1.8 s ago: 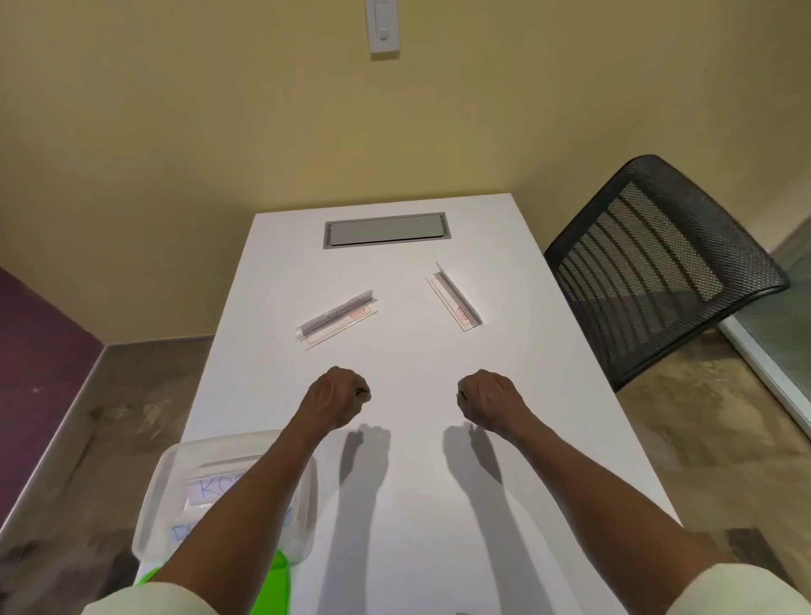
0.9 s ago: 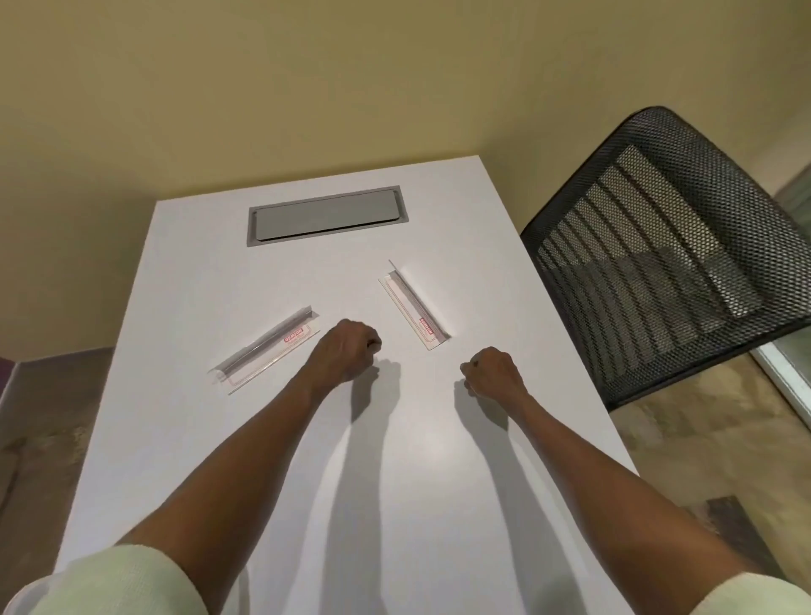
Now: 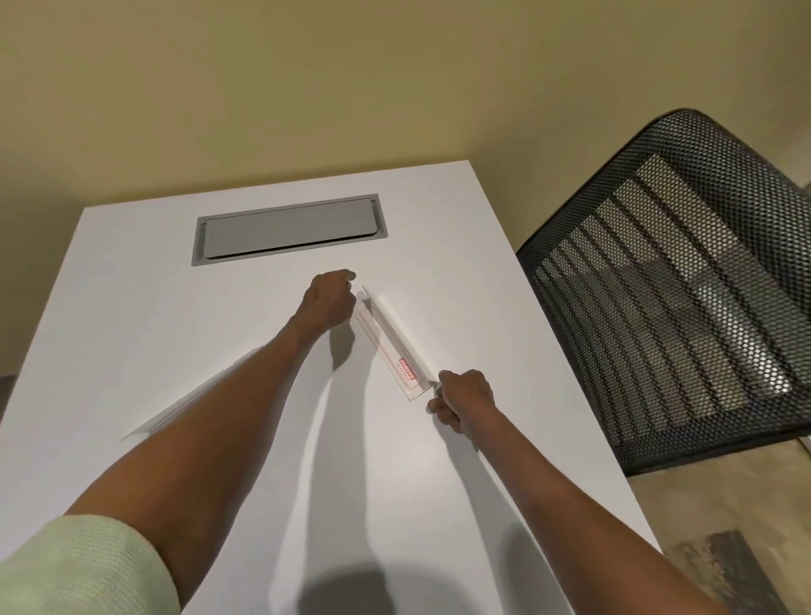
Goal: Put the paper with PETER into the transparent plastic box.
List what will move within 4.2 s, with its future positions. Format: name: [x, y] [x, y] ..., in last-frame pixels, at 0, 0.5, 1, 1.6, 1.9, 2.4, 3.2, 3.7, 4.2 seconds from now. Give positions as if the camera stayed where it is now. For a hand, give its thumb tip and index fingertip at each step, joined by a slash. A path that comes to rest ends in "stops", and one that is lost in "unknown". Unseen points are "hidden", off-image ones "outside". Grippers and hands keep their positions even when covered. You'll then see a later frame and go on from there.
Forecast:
PETER name card in clear holder: [394, 344] [396, 345] [385, 351] [398, 354] [402, 382] [408, 404] stops
left hand: [338, 287]/[348, 272] [357, 281]/[356, 294] [344, 294]/[351, 298] [331, 360]/[328, 360] [336, 399]/[329, 411] [342, 416]/[341, 421] [342, 434]/[345, 389] [347, 415]/[354, 397] [340, 409]/[348, 407]
right hand: [447, 387]/[435, 393] [438, 381]/[434, 386] [435, 382]/[428, 392] [455, 387]/[458, 393] [464, 400]/[466, 395] [473, 419]/[481, 429] [486, 426]/[475, 384] [472, 408]/[461, 385] [477, 402]/[465, 392]

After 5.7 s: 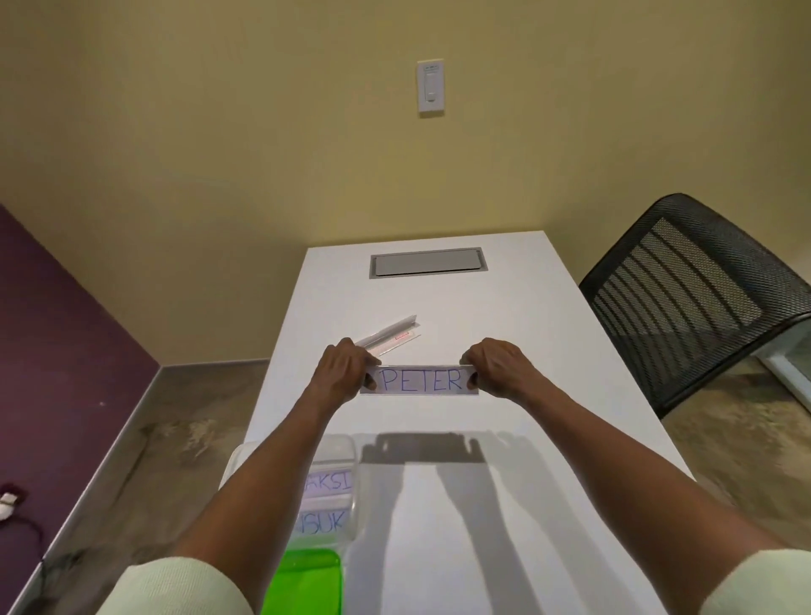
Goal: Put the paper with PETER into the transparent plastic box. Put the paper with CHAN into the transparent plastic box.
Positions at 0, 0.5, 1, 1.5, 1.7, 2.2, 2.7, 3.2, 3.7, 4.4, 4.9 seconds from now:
PETER name card in clear holder: [419, 379] [340, 420] [292, 456] [288, 476] [292, 480] [294, 481] [293, 486] [294, 486] [312, 483] stops
left hand: [365, 371]/[377, 364] [278, 417]/[293, 401] [231, 455]/[242, 441] [235, 472]/[246, 457] [235, 473]/[247, 467] [236, 501]/[243, 492] [236, 524]/[241, 504] [240, 483]/[244, 495] [262, 477]/[263, 463] [316, 441]/[312, 424] [371, 422]/[367, 407]
right hand: [479, 379]/[475, 373] [397, 417]/[396, 408] [338, 452]/[346, 436] [336, 456]/[337, 450] [353, 471]/[347, 467] [353, 471]/[343, 477] [355, 469]/[341, 480] [335, 461]/[341, 476] [338, 466]/[335, 476] [395, 440]/[411, 452] [471, 417]/[484, 424]

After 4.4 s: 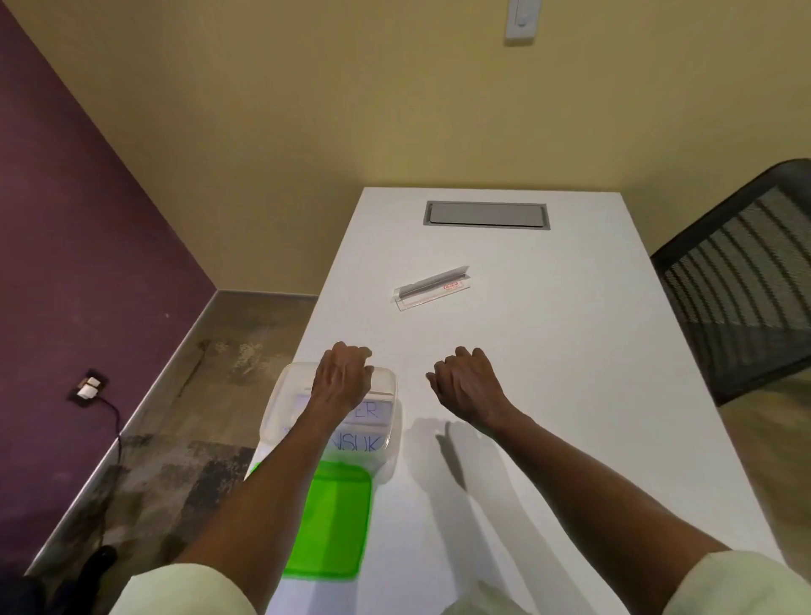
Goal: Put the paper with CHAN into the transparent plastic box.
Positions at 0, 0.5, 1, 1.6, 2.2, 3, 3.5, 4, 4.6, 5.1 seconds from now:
CHAN name card in clear holder: [432, 288] [432, 288] [432, 288] [432, 288] [432, 288] [435, 288] [434, 290] [432, 290] [438, 277] [454, 288]
left hand: [367, 367]/[365, 351] [422, 358]/[418, 344] [438, 331]/[433, 319] [415, 309]/[414, 312] [388, 300]/[394, 299] [391, 294]/[392, 290] [395, 292]/[398, 290] [399, 285]/[400, 289] [405, 281]/[408, 285] [415, 290]/[418, 294]
right hand: [444, 378]/[459, 391] [522, 369]/[536, 377] [543, 343]/[557, 349] [539, 322]/[533, 318] [503, 286]/[500, 288] [482, 270]/[473, 268] [480, 270]/[475, 270] [472, 263]/[478, 262] [478, 264]/[481, 266] [494, 292]/[496, 290]

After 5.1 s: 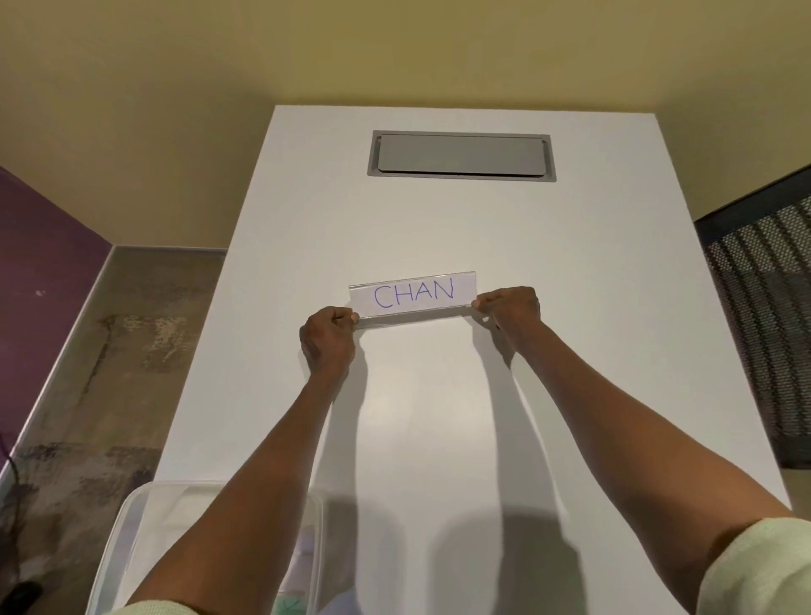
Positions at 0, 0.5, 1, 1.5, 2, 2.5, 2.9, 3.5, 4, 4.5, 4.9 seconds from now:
CHAN name card in clear holder: [413, 294] [422, 315] [425, 314] [427, 314] [428, 315] [428, 316] [434, 318] [420, 361] [368, 474] [265, 598] outside
left hand: [350, 316]/[356, 320] [360, 334]/[365, 333] [360, 334]/[361, 332] [373, 342]/[369, 302] [373, 330]/[371, 319] [371, 322]/[373, 314] [372, 320]/[378, 306] [337, 351]/[350, 332] [268, 439]/[288, 425] [186, 562]/[195, 515] outside/[131, 556]
right hand: [474, 310]/[477, 306] [486, 332]/[486, 333] [500, 340]/[506, 335] [495, 323]/[491, 286] [481, 317]/[476, 299] [489, 308]/[486, 313] [499, 311]/[490, 307] [506, 360]/[495, 339] [485, 461]/[473, 451] [390, 570]/[384, 545] [305, 614]/[311, 575]

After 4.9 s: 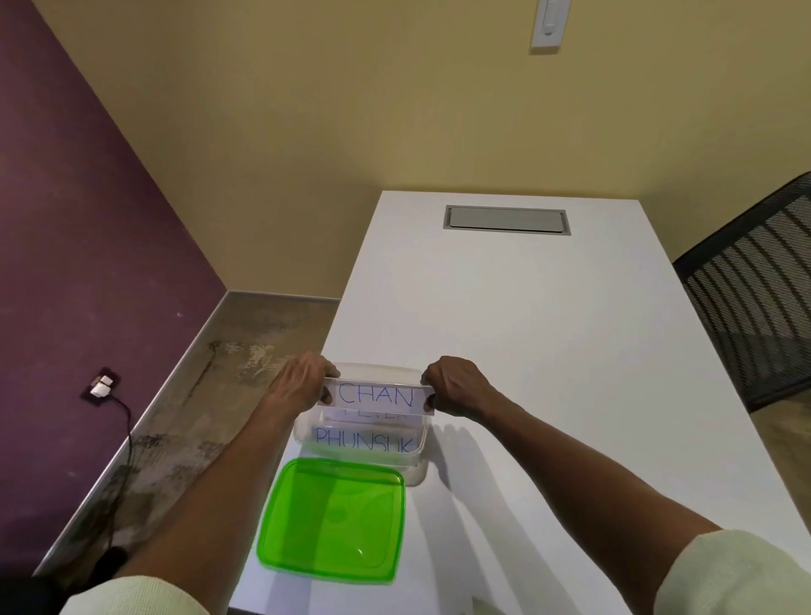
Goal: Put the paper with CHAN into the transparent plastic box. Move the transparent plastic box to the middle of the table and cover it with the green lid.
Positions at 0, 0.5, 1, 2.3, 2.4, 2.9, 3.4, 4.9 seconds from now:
PETER name card in clear holder: [367, 416] [367, 416] [367, 416] [367, 416] [367, 416] [367, 416] [384, 404] [528, 351]
CHAN name card in clear holder: [376, 397] [356, 418] [355, 428] [356, 432] [356, 432] [356, 432] [372, 426] [528, 369]
transparent plastic box: [364, 425] [364, 425] [364, 425] [364, 425] [364, 425] [364, 419] [377, 413] [527, 357]
left hand: [325, 401]/[333, 375] [313, 418]/[320, 393] [311, 420]/[322, 407] [309, 366]/[315, 367] [295, 368]/[303, 371] [297, 398]/[299, 401] [314, 391]/[311, 394] [469, 346]/[482, 342]
right hand: [430, 403]/[432, 387] [406, 425]/[411, 406] [407, 422]/[408, 419] [401, 379]/[407, 390] [414, 377]/[418, 386] [422, 411]/[429, 424] [439, 406]/[441, 419] [591, 358]/[599, 365]

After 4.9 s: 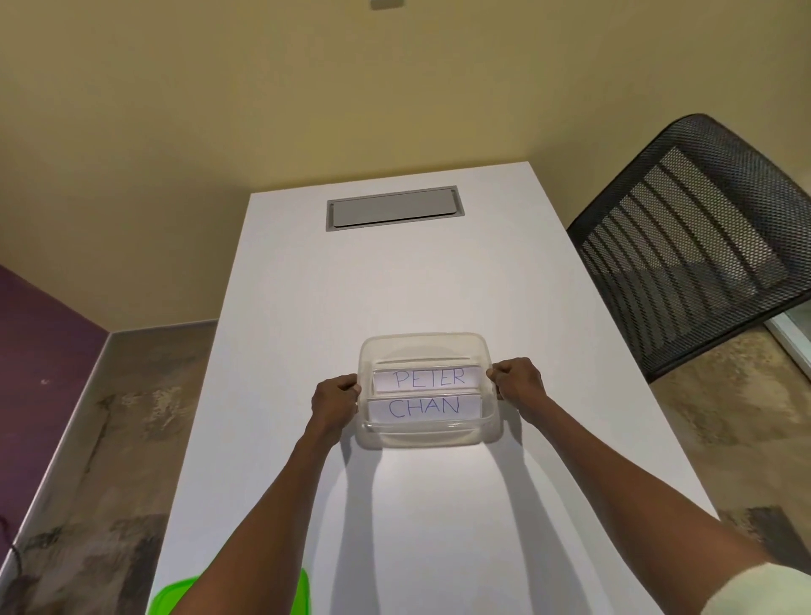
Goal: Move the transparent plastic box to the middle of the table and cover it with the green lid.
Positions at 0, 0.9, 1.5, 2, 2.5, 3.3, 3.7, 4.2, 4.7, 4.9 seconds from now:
green plastic lid: [234, 596] [234, 596] [234, 596] [234, 596] [234, 596] outside [264, 584] [316, 480] [377, 399] [394, 372]
left hand: [356, 392]/[370, 385] [332, 396]/[339, 393] [276, 425]/[282, 433] [201, 515]/[206, 523] [180, 580]/[161, 579] [172, 612]/outside [172, 570]/[175, 564] [221, 465]/[221, 447] [284, 372]/[281, 364] [275, 355]/[298, 378]
right hand: [491, 374]/[498, 385] [499, 354]/[508, 351] [449, 379]/[446, 386] [377, 444]/[380, 457] [334, 555]/[332, 573] [314, 604]/[310, 607] [333, 565]/[343, 552] [387, 477]/[392, 456] [449, 398]/[452, 392] [470, 368]/[471, 363]

